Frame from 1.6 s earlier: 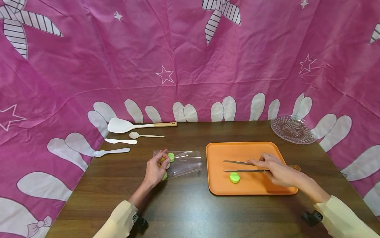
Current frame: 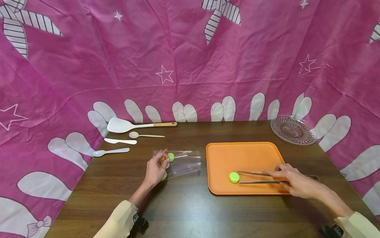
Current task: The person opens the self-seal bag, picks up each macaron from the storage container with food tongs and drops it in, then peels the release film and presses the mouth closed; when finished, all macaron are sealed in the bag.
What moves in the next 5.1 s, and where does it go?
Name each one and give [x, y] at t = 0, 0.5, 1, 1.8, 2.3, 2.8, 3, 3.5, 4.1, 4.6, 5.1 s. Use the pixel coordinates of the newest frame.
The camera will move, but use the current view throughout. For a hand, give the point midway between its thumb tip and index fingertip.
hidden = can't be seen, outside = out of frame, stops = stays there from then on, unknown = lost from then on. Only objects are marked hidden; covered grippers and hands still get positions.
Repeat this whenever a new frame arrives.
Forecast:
metal food tongs: [278, 178] [275, 179] [273, 180] [267, 175] [253, 167] [237, 160] [231, 159] [218, 159] [206, 160] [202, 162] [201, 162]
green macaron: [234, 177] [234, 177] [234, 177] [228, 172] [217, 165] [202, 160] [198, 160] [185, 162] [175, 167] [171, 170] [170, 170]
right hand: [271, 179] [269, 179] [268, 179] [261, 174] [248, 166] [232, 160] [227, 159] [214, 158] [202, 161] [197, 163] [196, 163]

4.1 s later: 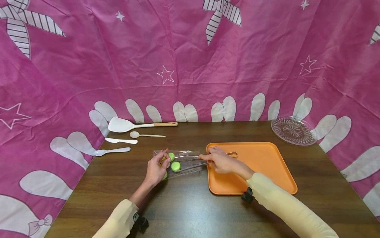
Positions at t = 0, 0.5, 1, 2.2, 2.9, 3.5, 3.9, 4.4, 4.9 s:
metal food tongs: [207, 160] [202, 162] [202, 162] [205, 160] [231, 158] [263, 156] [278, 157] [295, 162] [309, 169]
right hand: [203, 161] [197, 163] [197, 163] [201, 161] [226, 158] [256, 155] [276, 158] [294, 163] [309, 168]

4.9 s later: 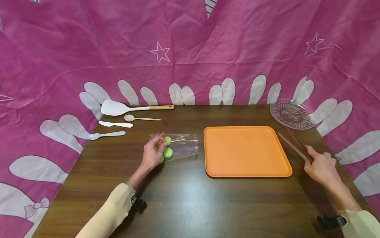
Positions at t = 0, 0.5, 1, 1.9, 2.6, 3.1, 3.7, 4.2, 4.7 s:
metal food tongs: [306, 155] [311, 163] [311, 166] [313, 168] stops
left hand: [164, 144] [164, 144] [164, 144] [165, 145] [166, 146] [166, 147] [166, 147] [166, 138] [178, 130]
right hand: [306, 155] [311, 161] [311, 163] [288, 153] [187, 168] [183, 158] [182, 153] [183, 154] [179, 155]

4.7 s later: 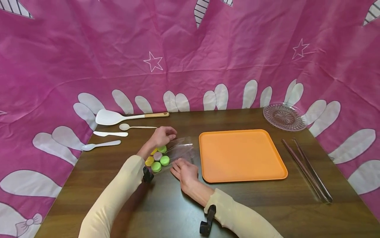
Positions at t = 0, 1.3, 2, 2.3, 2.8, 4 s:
green macaron: [165, 161] [174, 163] [210, 173] [214, 175] [211, 190] [219, 193]
clear self-seal bag with macarons: [170, 155] [172, 156] [202, 170] [204, 172] [205, 182] [212, 188]
left hand: [174, 136] [165, 136] [175, 161] [180, 163] [184, 171] [187, 177]
right hand: [175, 161] [184, 158] [218, 161] [225, 162] [225, 170] [235, 171]

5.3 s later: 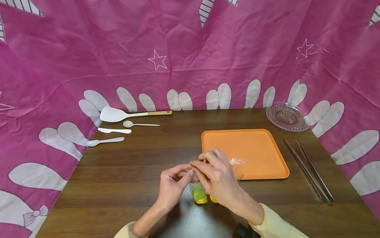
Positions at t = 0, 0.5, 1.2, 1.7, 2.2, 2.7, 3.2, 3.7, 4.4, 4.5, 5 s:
clear self-seal bag with macarons: [204, 187] [203, 187] [204, 188] [204, 189] [204, 189] [204, 189] [208, 188] [212, 187] stops
thin release film strip: hidden hidden hidden hidden hidden hidden hidden [215, 166] [226, 159] [231, 157] [255, 150]
left hand: [193, 171] [195, 173] [198, 176] [198, 175] [198, 176] [199, 176] [200, 176] [198, 177] [198, 177] stops
right hand: [190, 167] [191, 168] [198, 168] [197, 171] [196, 170] [198, 172] [205, 167] [217, 158] [234, 151] [239, 149] [270, 138]

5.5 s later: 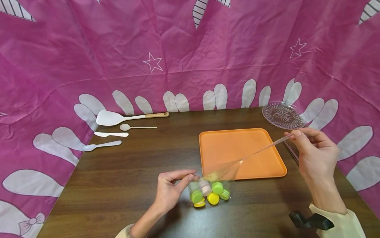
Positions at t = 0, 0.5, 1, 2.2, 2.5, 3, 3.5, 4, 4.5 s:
thin release film strip: [267, 147] [288, 155] [296, 166] [304, 168] [304, 169] [305, 161] stops
right hand: [296, 129] [305, 138] [308, 150] [323, 151] [319, 153] [318, 148] [318, 147] [279, 150] [225, 167]

